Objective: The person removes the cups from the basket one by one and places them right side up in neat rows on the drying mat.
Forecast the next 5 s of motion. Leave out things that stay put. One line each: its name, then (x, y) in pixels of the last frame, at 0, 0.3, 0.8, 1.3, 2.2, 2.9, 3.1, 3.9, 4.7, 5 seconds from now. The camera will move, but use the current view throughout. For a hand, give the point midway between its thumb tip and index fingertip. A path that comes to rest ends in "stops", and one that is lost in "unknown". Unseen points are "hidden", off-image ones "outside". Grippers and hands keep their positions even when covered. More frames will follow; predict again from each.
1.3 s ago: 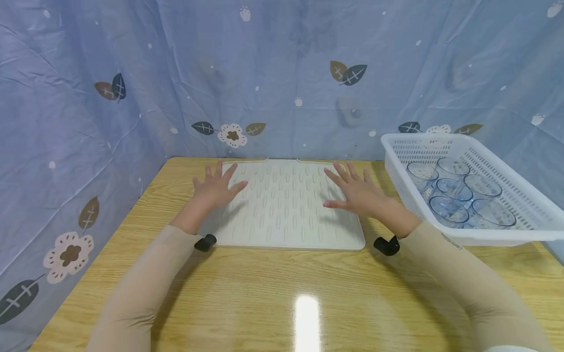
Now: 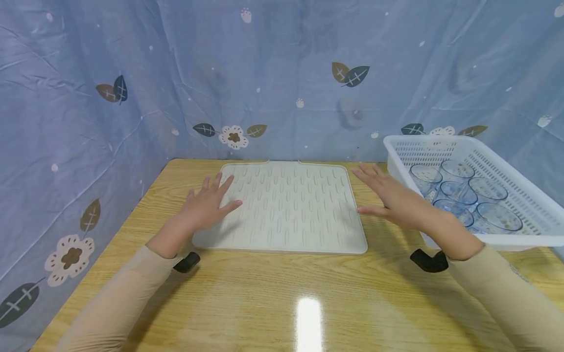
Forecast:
left hand: (237, 188) (230, 192) (223, 199) unknown
right hand: (357, 189) (372, 186) (410, 175) (435, 179) (446, 206) (446, 212) (446, 211) (445, 212) stops

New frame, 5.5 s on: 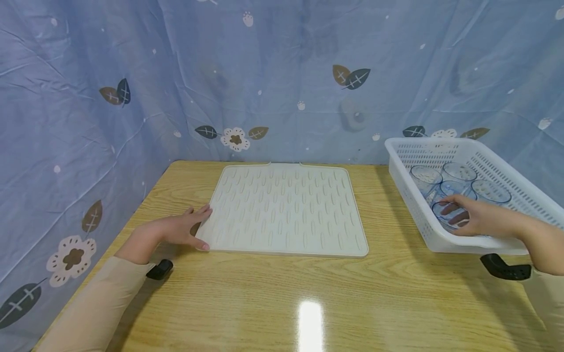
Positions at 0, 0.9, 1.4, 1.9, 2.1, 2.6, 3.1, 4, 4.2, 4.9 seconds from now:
clear blue glass cup: (449, 216) (452, 211) (457, 207) (460, 203) (458, 202) (458, 195) (453, 187) (404, 176) (392, 176) (344, 177)
right hand: (446, 217) (450, 209) (454, 205) (458, 198) (456, 198) (455, 190) (446, 179) (399, 169) (387, 168) (339, 172)

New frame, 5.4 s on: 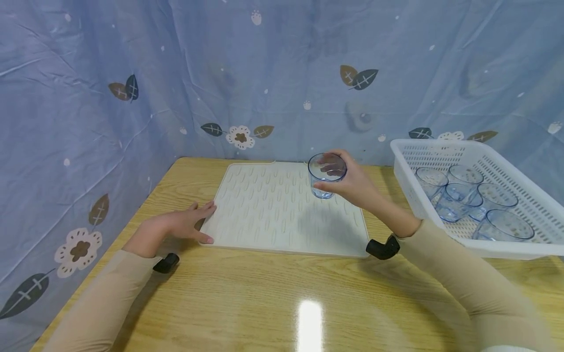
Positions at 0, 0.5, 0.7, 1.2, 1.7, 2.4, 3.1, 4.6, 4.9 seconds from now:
clear blue glass cup: (326, 175) (304, 173) (297, 174) (278, 176) (268, 175) (259, 177) (259, 181) stops
right hand: (321, 169) (300, 166) (292, 166) (274, 168) (263, 167) (254, 170) (255, 174) (254, 175) (260, 175)

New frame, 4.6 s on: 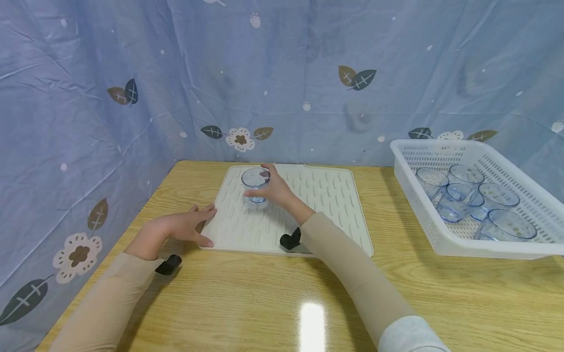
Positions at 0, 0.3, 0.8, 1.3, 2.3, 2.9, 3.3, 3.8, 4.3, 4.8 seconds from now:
right hand: (254, 178) (259, 177) (269, 171) (279, 172) (322, 191) (371, 184) (410, 175) (436, 177) (451, 185) (459, 189)

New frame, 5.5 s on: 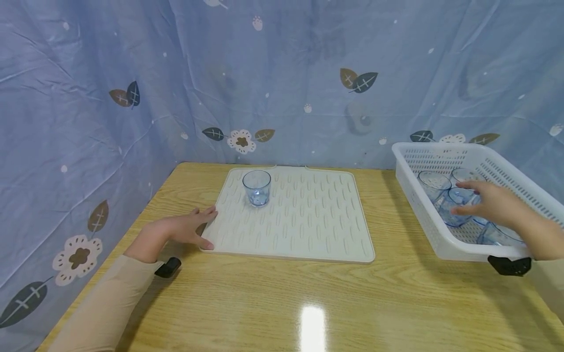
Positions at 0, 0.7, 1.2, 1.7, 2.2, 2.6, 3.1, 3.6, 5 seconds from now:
clear blue glass cup: (459, 207) (459, 207) (458, 209) (458, 208) (459, 208) (462, 204) (465, 198) (469, 190) (452, 177)
right hand: (459, 198) (458, 199) (458, 200) (459, 203) (462, 201) (463, 196) (465, 188) (470, 178) (447, 165)

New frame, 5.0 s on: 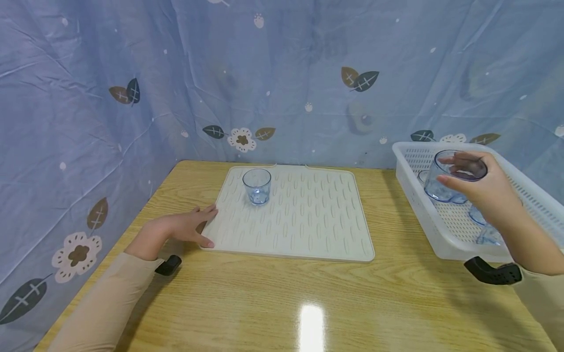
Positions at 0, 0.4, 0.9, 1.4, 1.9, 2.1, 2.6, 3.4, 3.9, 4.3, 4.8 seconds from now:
clear blue glass cup: (453, 176) (427, 172) (394, 170) (373, 171) (352, 175) (343, 178) (320, 186) (308, 187) (304, 187) stops
right hand: (448, 165) (421, 162) (390, 161) (368, 162) (347, 168) (339, 171) (316, 181) (304, 180) stops

